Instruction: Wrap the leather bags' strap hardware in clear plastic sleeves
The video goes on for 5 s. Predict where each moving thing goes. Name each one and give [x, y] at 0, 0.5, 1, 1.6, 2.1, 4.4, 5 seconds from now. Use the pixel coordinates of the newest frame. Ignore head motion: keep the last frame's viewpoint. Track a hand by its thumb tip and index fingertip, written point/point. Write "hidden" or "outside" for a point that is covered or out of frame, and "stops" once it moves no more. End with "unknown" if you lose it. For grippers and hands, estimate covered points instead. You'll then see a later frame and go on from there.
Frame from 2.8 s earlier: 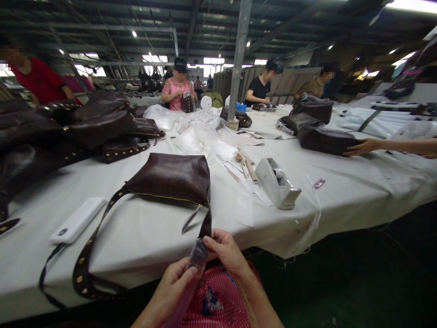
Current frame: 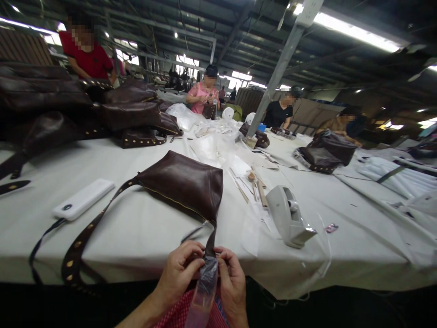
clear plastic sleeve: [205, 288] [205, 287] [201, 283] [201, 277] [202, 273] [225, 283] [205, 285]
left hand: [201, 260]/[204, 260] [204, 257]/[202, 266] [203, 252]/[203, 263] [202, 248]/[204, 256] [203, 247]/[203, 255] [217, 260]/[214, 260] [216, 253]/[217, 246]
right hand: [220, 258]/[216, 258] [220, 259]/[216, 260] [220, 260]/[214, 263] [219, 255]/[215, 260] [218, 257]/[218, 255] [219, 258]/[231, 269] [222, 254]/[228, 263]

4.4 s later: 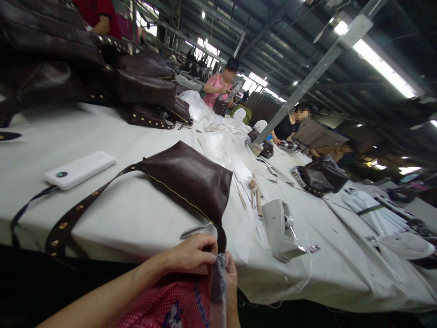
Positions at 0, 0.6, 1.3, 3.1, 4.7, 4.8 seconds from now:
dark brown leather bag with studded strap: [190, 182] [190, 180] [192, 179] [175, 192] [182, 201] [179, 196]
clear plastic sleeve: [218, 285] [198, 284] [193, 266] [161, 275] [165, 270] [153, 292]
left hand: [215, 263]/[212, 262] [214, 255]/[216, 247] [204, 257]/[207, 254] [174, 269]/[177, 259] [153, 292]/[160, 276] [159, 301]/[164, 291]
right hand: [215, 259]/[223, 271] [218, 255]/[222, 266] [215, 255]/[213, 258] unknown

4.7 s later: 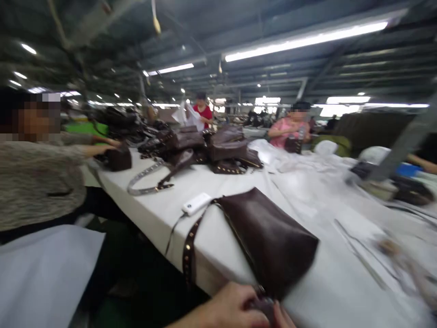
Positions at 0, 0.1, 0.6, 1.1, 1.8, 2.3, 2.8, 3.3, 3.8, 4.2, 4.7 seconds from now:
dark brown leather bag with studded strap: [270, 237] [267, 231] [264, 222] [265, 213] [268, 213] [266, 213] [265, 214] stops
clear plastic sleeve: [263, 309] [253, 326] [282, 321] [288, 308] [293, 313] [300, 306] [298, 308] [308, 313] outside outside outside
left hand: [255, 319]/[258, 311] outside outside [275, 323]/[282, 324] outside [298, 321]/outside [292, 327]/outside outside/[305, 327] [293, 279]/[294, 278] [309, 277]/[301, 278] [310, 277]/[298, 277]
right hand: [251, 267]/[245, 265] [276, 295]/[270, 296] [297, 284]/[296, 286] [310, 269]/[315, 274] [312, 268]/[314, 275] [322, 277]/[319, 285] [318, 284]/[313, 284] [319, 272]/[313, 274] [311, 285]/[316, 272] [322, 286]/[310, 270] [325, 298]/[302, 268]

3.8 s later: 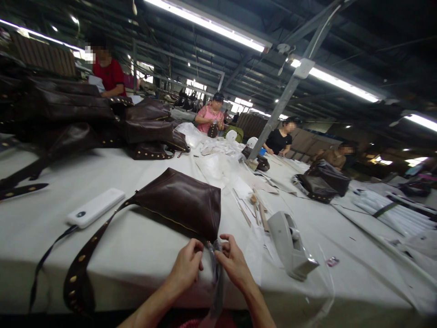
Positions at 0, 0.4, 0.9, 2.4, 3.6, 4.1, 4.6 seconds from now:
clear plastic sleeve: [218, 281] [227, 290] [227, 294] [225, 299] [222, 315] [222, 273] [222, 273]
left hand: [203, 254]/[204, 253] [215, 246]/[209, 249] [215, 245]/[207, 249] [215, 247]/[208, 247] [213, 246]/[207, 246] [137, 222]/[140, 222] [90, 265]/[88, 263]
right hand: [215, 252]/[219, 239] [222, 248]/[215, 240] [223, 255]/[210, 241] [221, 255]/[211, 243] [212, 243]/[204, 249] [232, 276]/[231, 263] outside

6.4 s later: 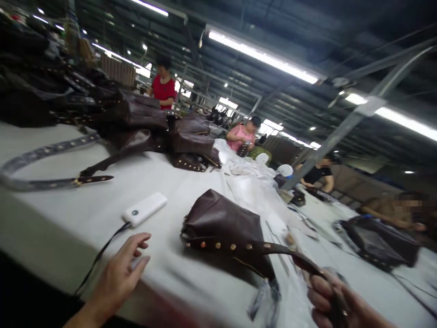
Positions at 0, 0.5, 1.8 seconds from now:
dark brown leather bag with studded strap: hidden [241, 235] [252, 229]
left hand: [148, 257]/[151, 239] [217, 246]/[222, 239] [230, 201]/[229, 201]

